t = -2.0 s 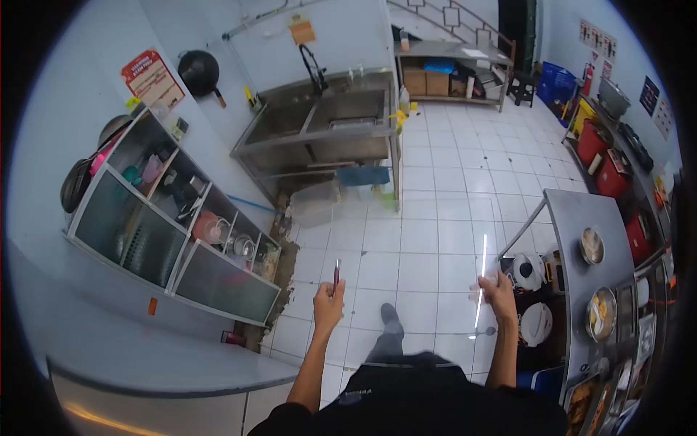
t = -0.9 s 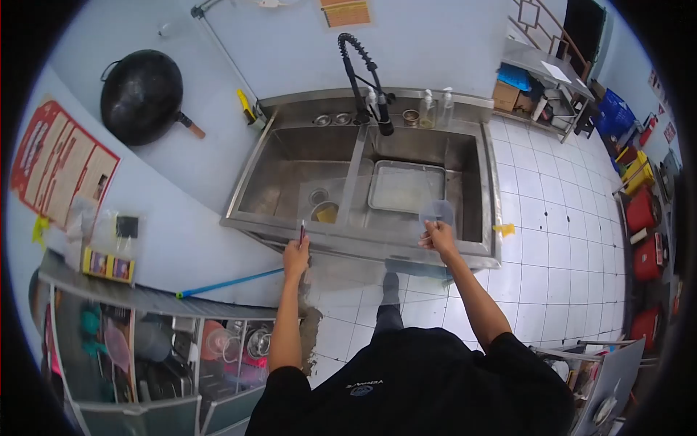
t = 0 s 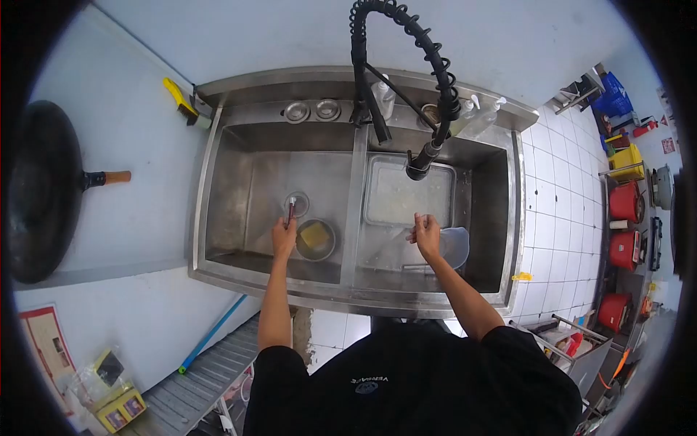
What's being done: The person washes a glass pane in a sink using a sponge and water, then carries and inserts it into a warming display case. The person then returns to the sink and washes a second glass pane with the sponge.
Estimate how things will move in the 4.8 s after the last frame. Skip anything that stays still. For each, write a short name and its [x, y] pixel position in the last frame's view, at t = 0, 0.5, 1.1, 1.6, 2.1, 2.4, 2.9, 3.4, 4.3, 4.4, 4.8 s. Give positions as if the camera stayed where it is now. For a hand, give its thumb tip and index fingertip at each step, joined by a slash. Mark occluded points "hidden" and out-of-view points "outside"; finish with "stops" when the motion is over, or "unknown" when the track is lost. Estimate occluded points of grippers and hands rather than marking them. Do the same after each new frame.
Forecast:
glass pane with red handle: [355, 216] [350, 231] [362, 232] [428, 259] stops
left hand: [293, 217]/[291, 225] [293, 225]/[290, 235] [301, 228]/[283, 220] [371, 260]/[361, 241] [461, 329]/[461, 313] [504, 398]/[519, 390] [486, 403]/[489, 388] [519, 429]/[520, 423] outside/[482, 434] [476, 434]/[470, 431] [460, 412]/[453, 409]
right hand: [416, 214]/[418, 223] [413, 224]/[416, 233] [433, 231]/[427, 238] [480, 279]/[470, 281] [500, 366]/[489, 366] [487, 426]/[483, 422] outside outside outside outside outside

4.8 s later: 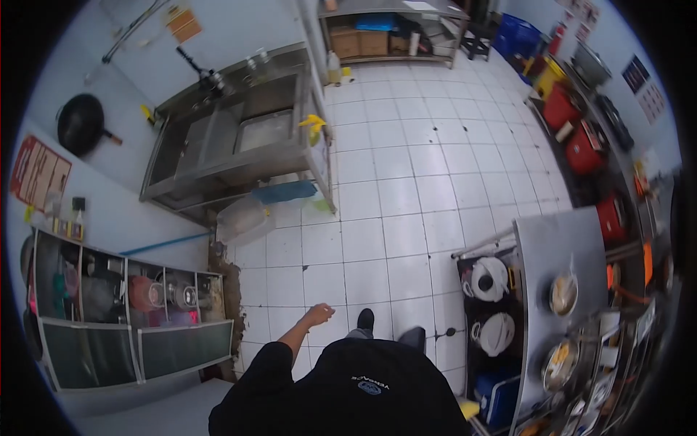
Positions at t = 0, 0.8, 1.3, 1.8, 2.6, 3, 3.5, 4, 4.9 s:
yellow sponge: [468, 409] [294, 58] [284, 56] [296, 70] [276, 49] [197, 127] [185, 136] [183, 141] [203, 126]
clear plastic tub: outside [293, 68] [284, 62] [301, 67] [283, 63] stops
left hand: [335, 311]/[330, 312] [262, 283]/[266, 286] [208, 231]/[213, 236] [204, 184]/[204, 188] [188, 166]/[183, 166] [186, 158]/[178, 163] stops
right hand: [459, 379]/[464, 377] [305, 69]/[305, 68] [287, 65]/[290, 64] [296, 72]/[297, 70] [271, 44]/[273, 47] [203, 129]/[200, 128] [193, 145]/[189, 138] [193, 145]/[186, 141] [206, 137]/[202, 131]

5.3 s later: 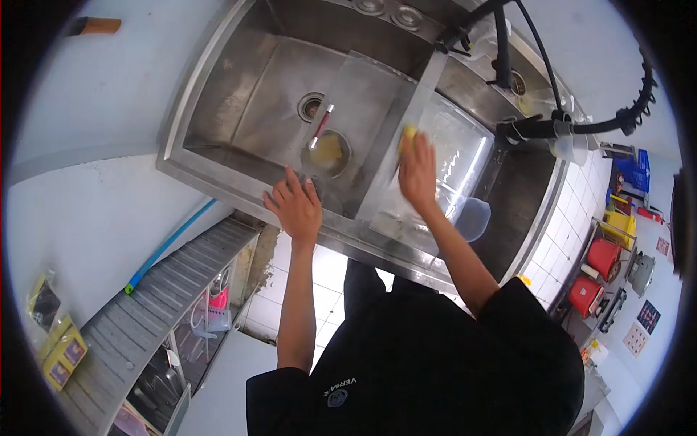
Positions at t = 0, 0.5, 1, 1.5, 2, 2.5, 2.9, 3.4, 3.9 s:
yellow sponge: [409, 138] [458, 123] [453, 103] [402, 98] [340, 141] [346, 165] [465, 141] [390, 133] [414, 130]
right hand: [399, 162]/[398, 138] [433, 141]/[444, 122] [436, 124]/[448, 109] [399, 128]/[404, 110] [359, 164]/[354, 143] [366, 185]/[359, 164] [449, 167]/[456, 150] [400, 153]/[402, 135] [422, 138]/[430, 120]

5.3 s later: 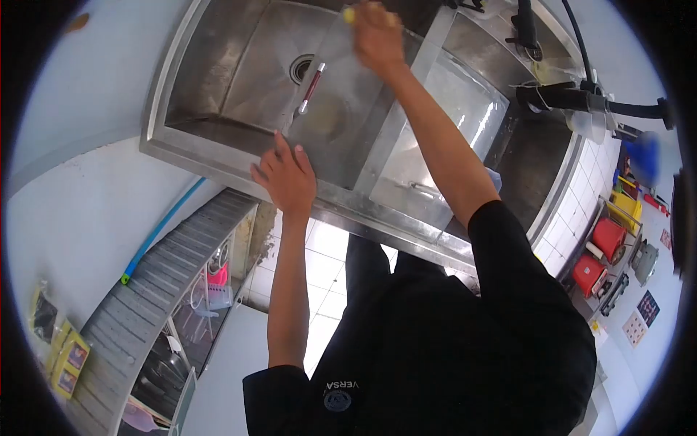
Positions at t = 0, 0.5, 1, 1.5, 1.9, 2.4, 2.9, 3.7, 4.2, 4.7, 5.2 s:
glass pane with red handle: [388, 122] [388, 122] [388, 122] [388, 123] [391, 120] [393, 122] [394, 121] [502, 167] [542, 178] [575, 186] [595, 219]
yellow sponge: [354, 15] [363, 103] [318, 159] [333, 183] [430, 123] [492, 114] [473, 148] [580, 226] [623, 249] [632, 286] [616, 330]
left hand: [301, 151]/[279, 136] [298, 150]/[277, 133] [287, 156]/[277, 139] [320, 99]/[293, 97] [315, 92]/[294, 101] [315, 91]/[296, 102] [316, 92]/[297, 101] [461, 151]/[432, 154] [498, 158]/[475, 165] [528, 152]/[516, 170] [592, 174]/[569, 182]
right hand: [361, 36]/[357, 16] [368, 123]/[371, 98] [324, 184]/[310, 158] [341, 206]/[324, 189] [419, 146]/[427, 121] [483, 129]/[498, 118] [491, 134]/[472, 142] [596, 222]/[584, 209] [631, 241]/[624, 232] [641, 280]/[637, 270] [626, 336]/[623, 320]

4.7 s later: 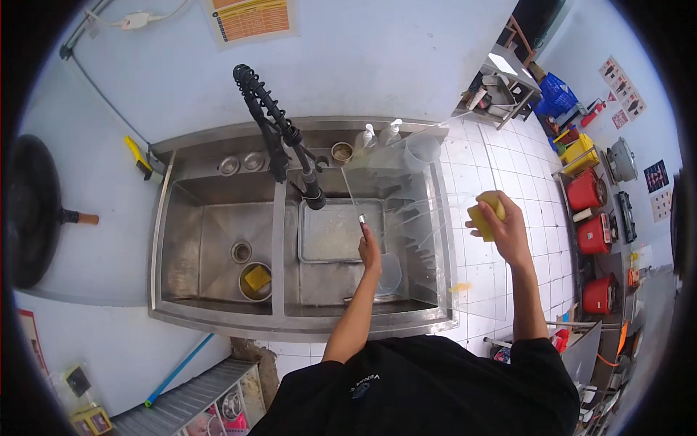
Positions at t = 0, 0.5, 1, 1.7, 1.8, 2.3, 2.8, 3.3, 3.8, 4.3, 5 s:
glass pane with red handle: [427, 209] [453, 214] [406, 220] [359, 268] [348, 266] [321, 301] [285, 320] [258, 314] [273, 276] [282, 259] [286, 262]
yellow sponge: [486, 217] [539, 257] [508, 242] [396, 228] [387, 232] [382, 273] [366, 282] [349, 272] [346, 256] [344, 250] [342, 259]
left hand: [363, 225]/[375, 242] [368, 203]/[371, 221] [324, 268]/[302, 254] [370, 309]/[312, 315] [356, 294]/[297, 301] [273, 269]/[245, 268] [218, 329]/[192, 281] [142, 344]/[136, 281] [208, 274]/[210, 273] [229, 240]/[225, 248] [234, 243]/[228, 251]
right hand: [483, 203]/[478, 201] [554, 246]/[541, 241] [532, 243]/[526, 231] [411, 233]/[393, 228] [406, 235]/[389, 232] [381, 279]/[375, 284] [358, 284]/[357, 289] [339, 277]/[338, 280] [337, 260]/[337, 262] [334, 250]/[335, 251] [334, 259]/[335, 261]

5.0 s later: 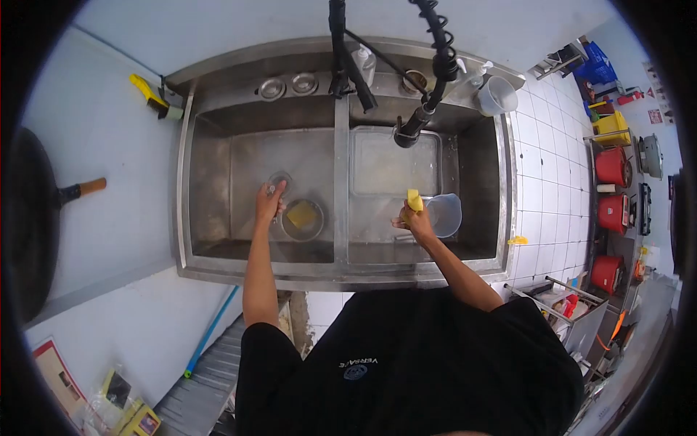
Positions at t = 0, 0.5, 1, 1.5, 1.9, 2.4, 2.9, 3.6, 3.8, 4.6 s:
yellow sponge: [414, 201] [418, 204] [351, 193] [327, 172] [355, 181] [313, 154] [282, 159] [318, 205] [365, 236] [411, 154]
left hand: [285, 182]/[276, 191] [286, 195]/[270, 196] [295, 250]/[273, 239] [295, 259]/[273, 248] stops
right hand: [405, 201]/[404, 203] [412, 207]/[417, 203] [348, 197]/[346, 198] [324, 184]/[322, 164] [344, 194]/[335, 178] [306, 176]/[296, 160] [280, 165]/[271, 150] [318, 223]/[307, 206] [361, 250]/[346, 236] [398, 165]/[403, 147]

